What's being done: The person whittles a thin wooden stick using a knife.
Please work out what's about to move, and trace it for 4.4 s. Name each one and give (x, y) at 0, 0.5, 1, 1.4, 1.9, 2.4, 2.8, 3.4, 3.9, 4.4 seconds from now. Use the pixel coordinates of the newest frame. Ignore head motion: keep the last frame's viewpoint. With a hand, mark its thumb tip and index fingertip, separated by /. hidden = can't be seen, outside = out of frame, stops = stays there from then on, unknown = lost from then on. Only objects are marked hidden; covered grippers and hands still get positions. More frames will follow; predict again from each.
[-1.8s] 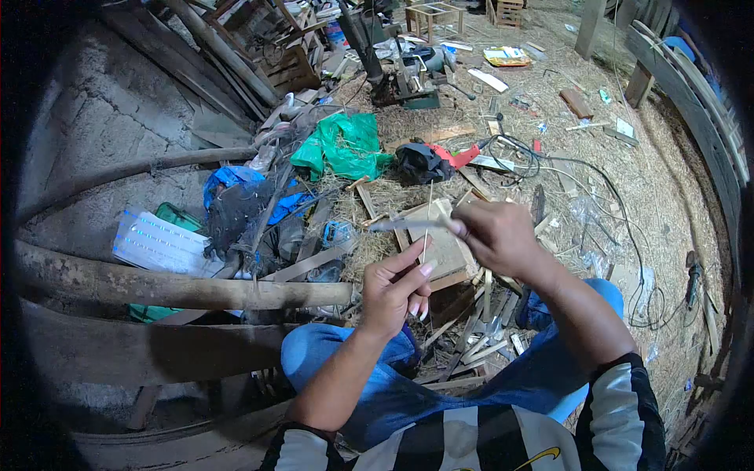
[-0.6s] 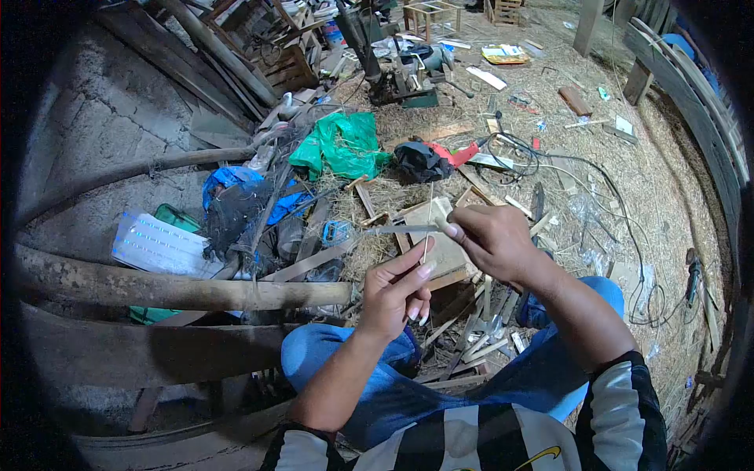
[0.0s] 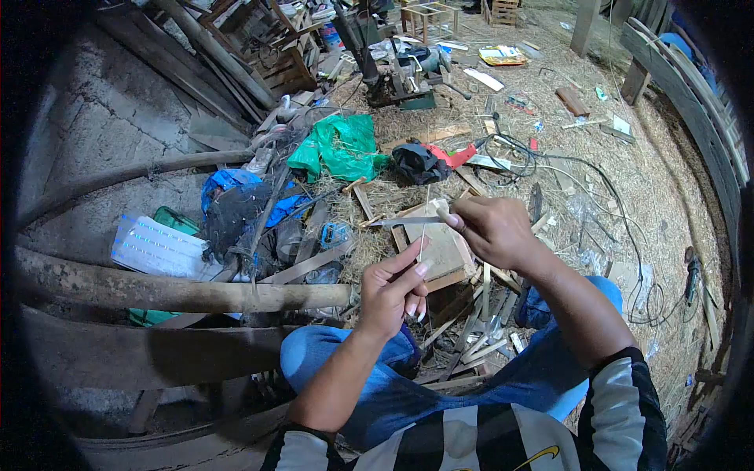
knife with black handle: (426, 220) (428, 217) (440, 169) (450, 166) (487, 147) (481, 175) (514, 172) (498, 151) (509, 144) (494, 155)
thin wooden stick: (423, 241) (419, 247) (437, 248) (450, 249) (454, 244) (472, 268) (477, 248) (475, 232) (471, 215) (457, 213)
left hand: (424, 267)/(426, 241) (420, 270)/(424, 242) (434, 272)/(441, 240) (449, 265)/(455, 245) (451, 251)/(452, 237) (482, 255)/(480, 239) (483, 247)/(480, 234) (469, 248)/(471, 237) (443, 236)/(442, 222) (418, 223)/(418, 211)
right hand: (451, 220)/(462, 217) (452, 218)/(461, 217) (463, 186)/(468, 195) (451, 202)/(463, 217) (485, 189)/(497, 196) (478, 228)/(491, 235) (510, 192)/(518, 198) (484, 188)/(489, 199) (496, 182)/(499, 194) (485, 194)/(495, 211)

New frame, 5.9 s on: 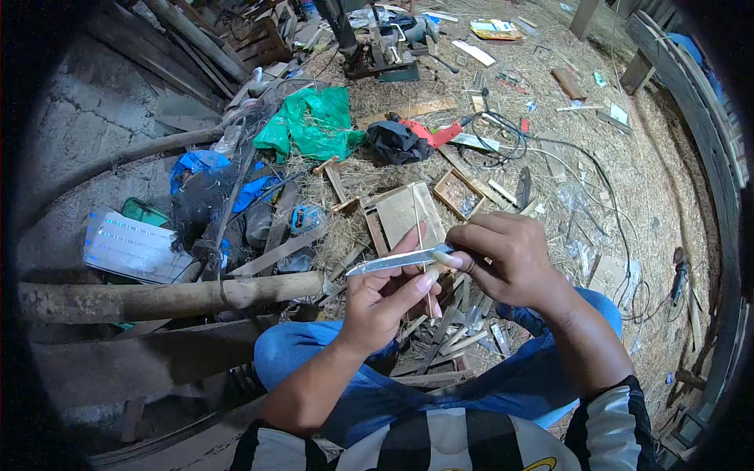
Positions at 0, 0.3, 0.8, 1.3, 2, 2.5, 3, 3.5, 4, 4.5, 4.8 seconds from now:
knife with black handle: (415, 258) (435, 217) (434, 217) (426, 237) (419, 250) (417, 251) (417, 251) (434, 214) (447, 202) (435, 217) (425, 242)
thin wooden stick: (422, 250) (423, 254) (425, 260) (423, 258) (421, 258) (420, 261) (427, 263) (422, 265) (430, 268) (426, 269) (424, 272)
left hand: (425, 281)/(419, 227) (424, 286)/(422, 232) (422, 293)/(428, 241) (419, 289)/(425, 237) (423, 292)/(420, 229) (421, 292)/(416, 228) (428, 297)/(427, 233) (422, 292)/(420, 232) (427, 297)/(430, 239) (427, 292)/(424, 233) (423, 295)/(423, 233)
right hand: (456, 261)/(458, 242) (468, 228)/(476, 215) (467, 224)/(474, 214) (462, 240)/(467, 226) (453, 252)/(460, 238) (458, 248)/(463, 234) (455, 249)/(459, 234) (466, 222)/(475, 211) (471, 216)/(476, 204) (464, 222)/(474, 211) (453, 246)/(460, 234)

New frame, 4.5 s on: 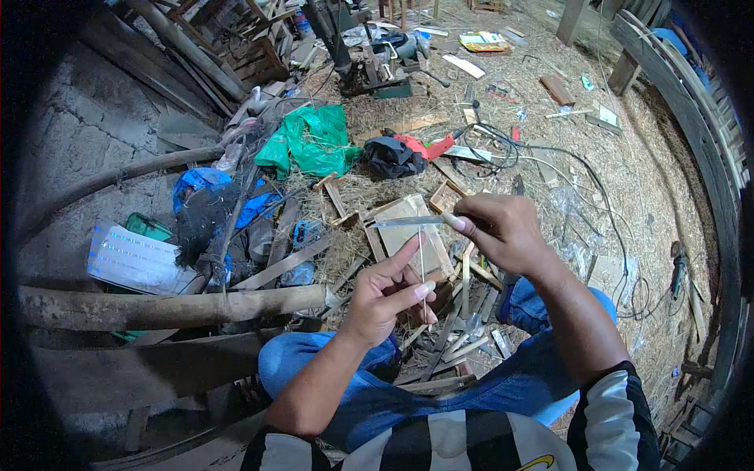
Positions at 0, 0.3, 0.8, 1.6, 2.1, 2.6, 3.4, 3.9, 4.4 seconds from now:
knife with black handle: (428, 220) (419, 243) (416, 247) (429, 224) (423, 238) (420, 238) (448, 178) (456, 156) (435, 195)
thin wooden stick: (422, 268) (420, 271) (423, 278) (427, 275) (425, 280) (429, 282) (446, 272) (436, 269) (430, 276)
left hand: (423, 289)/(419, 236) (420, 292)/(418, 236) (423, 298)/(423, 235) (427, 297)/(425, 237) (424, 302)/(425, 240) (426, 307)/(431, 244) (449, 288)/(455, 286) (439, 281)/(445, 283) (432, 268)/(439, 273)
right hand: (454, 224)/(463, 214) (445, 246)/(451, 235) (444, 245)/(449, 236) (455, 227)/(462, 216) (450, 240)/(454, 230) (448, 241)/(450, 233) (446, 216)/(449, 228) (447, 192)/(446, 217) (420, 239)/(429, 242)

